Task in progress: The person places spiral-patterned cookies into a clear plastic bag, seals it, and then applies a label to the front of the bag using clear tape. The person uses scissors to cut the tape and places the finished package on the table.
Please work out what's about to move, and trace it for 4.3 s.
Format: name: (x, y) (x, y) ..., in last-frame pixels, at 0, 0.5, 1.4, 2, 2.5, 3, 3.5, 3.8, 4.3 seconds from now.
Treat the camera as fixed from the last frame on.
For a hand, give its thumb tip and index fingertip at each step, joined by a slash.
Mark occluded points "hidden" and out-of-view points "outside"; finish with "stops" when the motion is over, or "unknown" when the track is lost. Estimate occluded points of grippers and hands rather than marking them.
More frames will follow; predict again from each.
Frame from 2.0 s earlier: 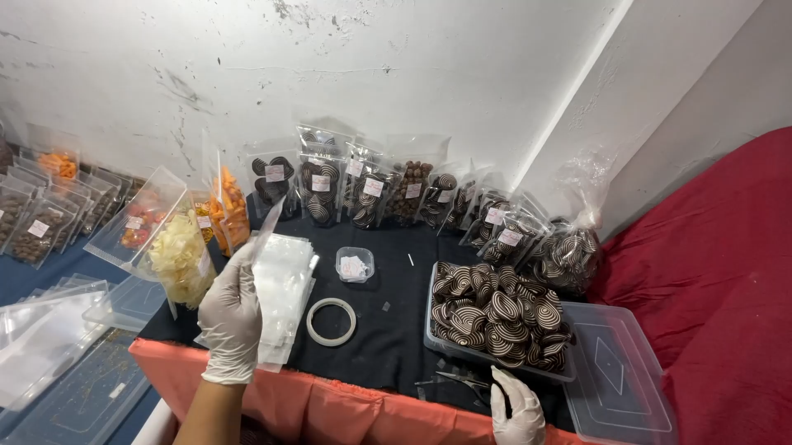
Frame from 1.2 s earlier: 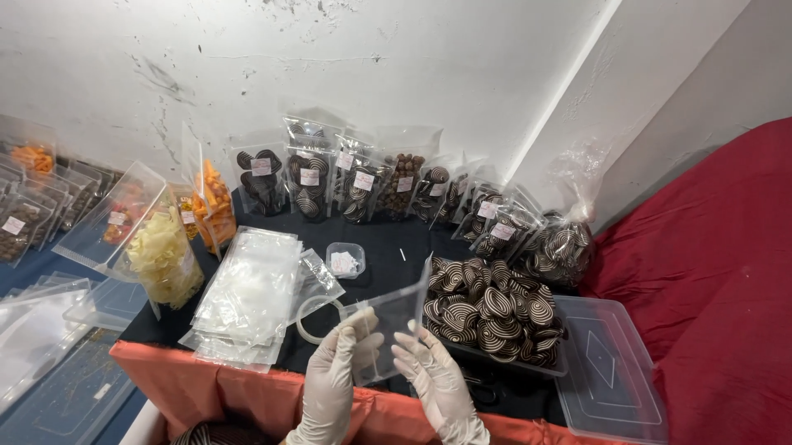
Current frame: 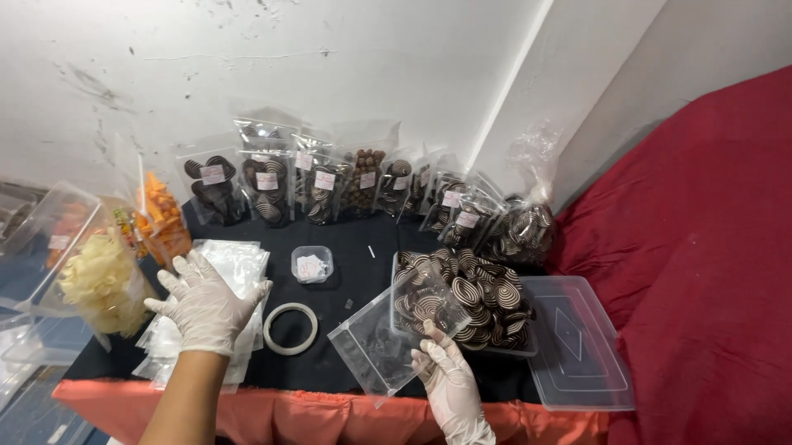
clear zip bag: (396, 331) (395, 324) (376, 332) (388, 322) (400, 318) (426, 360) (427, 326) (433, 334) (443, 332)
left hand: (269, 282)/(188, 252) (362, 358)/(376, 344) (397, 349)/(388, 307) (414, 363)/(402, 308) (418, 377)/(422, 320) (409, 382)/(427, 305) (387, 350)/(405, 280) (396, 355)/(419, 288) (395, 340)/(419, 282)
right hand: (430, 348)/(429, 325) (425, 339)/(424, 318) (397, 365)/(396, 321) (414, 363)/(420, 321) (440, 349)/(434, 312) (440, 372)/(427, 334) (463, 340)/(464, 317) (443, 361)/(445, 338) (468, 344)/(457, 342)

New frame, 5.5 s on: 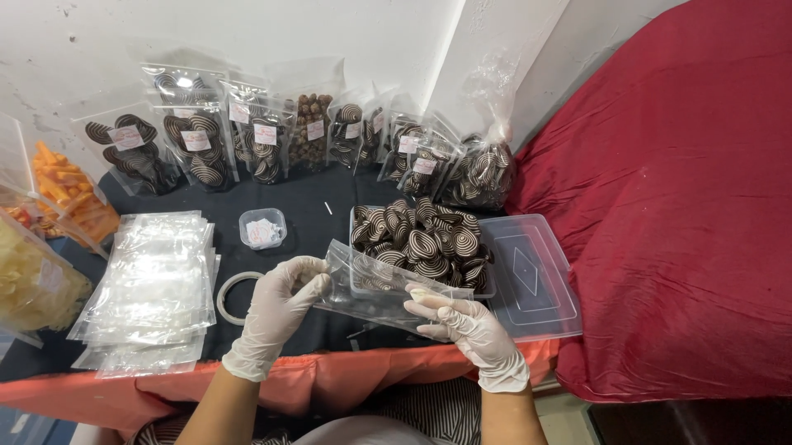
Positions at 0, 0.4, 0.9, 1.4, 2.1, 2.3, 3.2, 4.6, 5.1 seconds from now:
clear zip bag: (386, 290) (383, 294) (381, 298) (355, 309) (352, 276) (352, 276) (354, 274) (347, 279) (346, 278)
spiral-patterned cookie: hidden hidden hidden hidden hidden hidden (453, 241) (325, 311) (325, 309)
left hand: (329, 278)/(328, 272) (320, 287)/(320, 292) (314, 287)/(321, 286) (355, 325)/(373, 278) (354, 304)/(320, 252) (355, 304)/(320, 253) (359, 303)/(325, 255) (352, 311)/(308, 260) (352, 311)/(307, 260)
right hand: (439, 313)/(419, 300) (439, 309)/(418, 294) (432, 315)/(411, 301) (385, 318)/(371, 304) (420, 258)/(421, 239) (421, 255)/(420, 236) (447, 233)/(446, 224) (403, 267)/(404, 259) (427, 258)/(426, 252)

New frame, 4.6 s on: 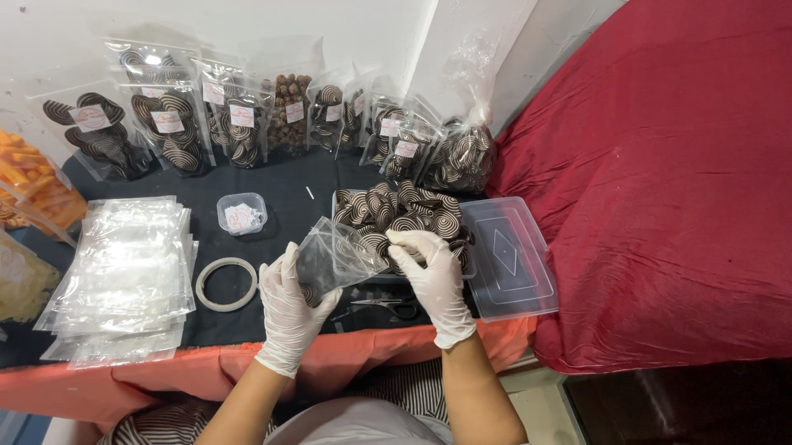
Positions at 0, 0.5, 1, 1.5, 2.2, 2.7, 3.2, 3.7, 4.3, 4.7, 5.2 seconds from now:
clear zip bag: (329, 262) (329, 261) (331, 260) (326, 261) (314, 252) (316, 252) (316, 251) (323, 250) (333, 257) (322, 257) (317, 255)
spiral-patterned cookie: (406, 229) (404, 231) (382, 231) (344, 260) hidden hidden hidden hidden hidden hidden hidden
spiral-patterned cookie: hidden hidden hidden hidden (370, 249) (370, 249) (371, 250) (395, 226) (369, 235) (351, 246) (334, 239)
right hand: (386, 248)/(387, 240) (409, 240)/(408, 233) (396, 234)/(407, 214) (358, 251)/(353, 243) (413, 232)/(410, 221) (383, 263)/(375, 245) (373, 254)/(368, 249) (409, 223)/(404, 216) (379, 224)/(375, 214) (355, 239)/(353, 231) (349, 259)/(348, 239)

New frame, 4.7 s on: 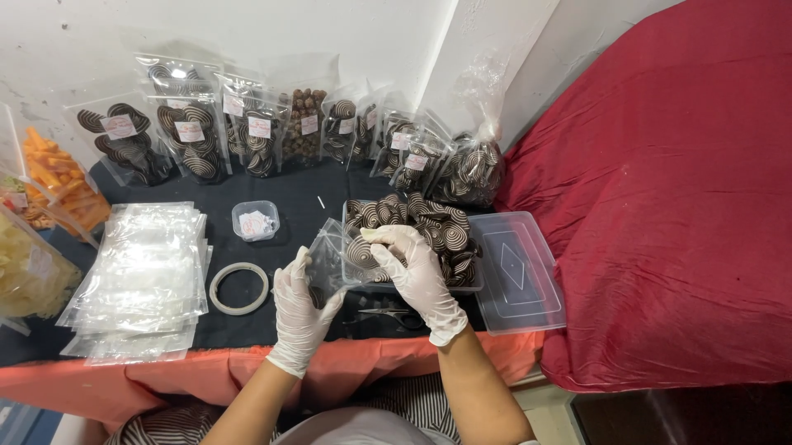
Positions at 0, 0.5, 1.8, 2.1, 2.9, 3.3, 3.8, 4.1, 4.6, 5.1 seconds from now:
clear zip bag: (333, 263) (328, 262) (330, 260) (331, 261) (338, 265) (333, 266) (329, 264) (312, 257) (323, 261) (327, 262)
spiral-patterned cookie: (363, 252) (346, 245) (313, 290) (314, 289) (319, 293) (317, 294) (314, 291) hidden hidden hidden
spiral-patterned cookie: (455, 237) (455, 237) (456, 238) (456, 237) (423, 235) (371, 240) (341, 257) (307, 272) (313, 278) (316, 280)
left hand: (341, 294)/(300, 250) (341, 293)/(297, 250) (341, 290)/(301, 259) (343, 290)/(295, 253) (344, 295)/(299, 253) (343, 296)/(300, 255) (339, 292)/(300, 256) (330, 286)/(275, 251) (335, 287)/(285, 251) (338, 290)/(287, 252)
right hand: (367, 246)/(364, 238) (360, 265)/(359, 246) (458, 258)/(455, 233) (456, 252)/(453, 238) (440, 239)/(446, 227) (388, 242)/(392, 230) (357, 248)/(355, 239) (379, 246)/(373, 234) (444, 243)/(443, 233) (397, 254)/(415, 245)

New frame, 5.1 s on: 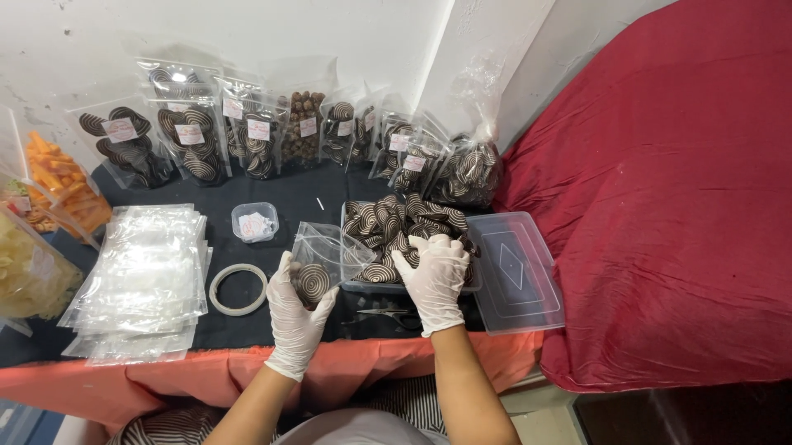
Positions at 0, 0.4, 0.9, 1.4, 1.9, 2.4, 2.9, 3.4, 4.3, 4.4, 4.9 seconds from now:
clear zip bag: (324, 263) (325, 261) (329, 265) (328, 267) (328, 266) (330, 267) (341, 277) stops
spiral-patterned cookie: (313, 281) (314, 278) (319, 281) (319, 282) (319, 281) (318, 283) (331, 286) (328, 282) (323, 287) stops
spiral-patterned cookie: (413, 257) (418, 249) (375, 247) (358, 253) (356, 252) (337, 276) (354, 275) (352, 271) (344, 277) stops
spiral-patterned cookie: hidden hidden hidden hidden hidden hidden hidden hidden (420, 233) (422, 232) (380, 230)
left hand: (335, 291)/(285, 253) (336, 291)/(287, 253) (341, 293)/(297, 254) (339, 293)/(297, 256) (339, 293)/(296, 255) (343, 296)/(294, 255) (341, 303)/(341, 273) (346, 298)/(339, 263) (335, 304)/(321, 260) (334, 302)/(319, 259) (337, 299)/(322, 252)
right hand: (394, 254)/(412, 245) (404, 243)/(419, 237) (360, 250)/(366, 236) (361, 258)/(362, 241) (364, 254)/(364, 238) (351, 273)/(349, 258) (367, 264)/(372, 254) (362, 269)/(360, 258) (424, 235)/(429, 225) (431, 232)/(433, 223) (393, 225)/(395, 209)

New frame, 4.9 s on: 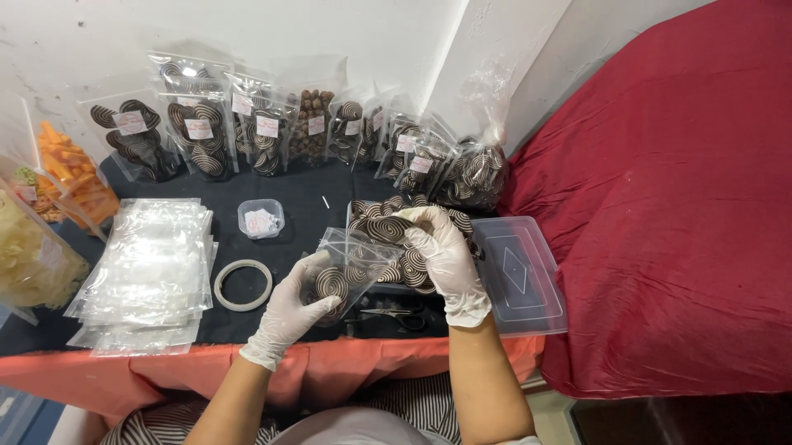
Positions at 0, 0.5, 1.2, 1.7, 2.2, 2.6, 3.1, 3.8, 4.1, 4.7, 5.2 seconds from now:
clear zip bag: (345, 272) (349, 273) (344, 267) (344, 264) (321, 249) (324, 258) (323, 257) (321, 258) (324, 259) (337, 267) (338, 261)
spiral-patterned cookie: (330, 284) (335, 284) (331, 286) (332, 289) (314, 276) (318, 282) (318, 280) (315, 280) (317, 281) (324, 286) (330, 284)
spiral-patterned cookie: (389, 229) (377, 240) (360, 250) (344, 252) (318, 243) (322, 249) (321, 247) (320, 248) (321, 250) hidden hidden
spiral-patterned cookie: hidden hidden hidden hidden hidden hidden (469, 262) (474, 262) (475, 259) (388, 240) (371, 240)
left hand: (343, 296)/(329, 249) (345, 298)/(332, 245) (352, 304)/(302, 249) (352, 307)/(305, 252) (338, 289)/(295, 256) (340, 291)/(294, 261) (340, 287)/(294, 259) (339, 289)/(293, 258) (337, 291)/(289, 254) (342, 299)/(294, 253) (354, 292)/(302, 252)
right hand: (402, 224)/(404, 209) (388, 235)/(389, 219) (370, 250)/(367, 241) (348, 242)/(343, 235) (428, 198)/(431, 187) (475, 248)/(478, 239) (477, 264)/(471, 252) (489, 259)/(488, 248) (495, 253)/(498, 246) (381, 236)/(386, 221) (357, 256)/(360, 237)

